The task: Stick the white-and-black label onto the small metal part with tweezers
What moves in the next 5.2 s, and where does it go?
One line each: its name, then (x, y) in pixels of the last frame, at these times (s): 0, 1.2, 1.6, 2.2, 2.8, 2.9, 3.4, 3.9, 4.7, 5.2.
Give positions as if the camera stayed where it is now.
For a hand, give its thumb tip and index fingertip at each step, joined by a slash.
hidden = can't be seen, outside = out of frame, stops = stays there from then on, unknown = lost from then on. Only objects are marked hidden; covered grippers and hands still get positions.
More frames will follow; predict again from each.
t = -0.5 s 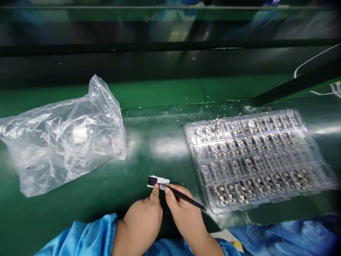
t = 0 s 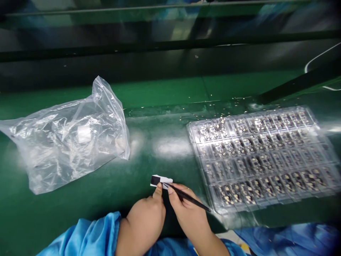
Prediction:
black tweezers: (189, 197) (197, 186) (194, 193) (175, 188) (172, 188) (172, 188) (172, 188) (170, 190) (170, 191) (170, 193)
small metal part with thin wire: hidden (156, 201) (150, 186) (149, 184) (149, 184) (149, 184) (150, 184) (150, 184) stops
left hand: (155, 202)/(159, 185) (154, 192)/(151, 177) (145, 183)/(145, 176) (143, 179)/(145, 177) (144, 181)/(145, 179) (144, 180)/(145, 178) (145, 180)/(146, 178) (148, 186)/(146, 178) stops
right hand: (171, 189)/(169, 185) (181, 180)/(176, 181) (177, 187)/(171, 185) (160, 184)/(155, 188) (156, 183)/(152, 184) (156, 183)/(152, 184) (157, 183)/(152, 183) (156, 184)/(150, 182) (155, 184)/(149, 183) (155, 187)/(150, 186)

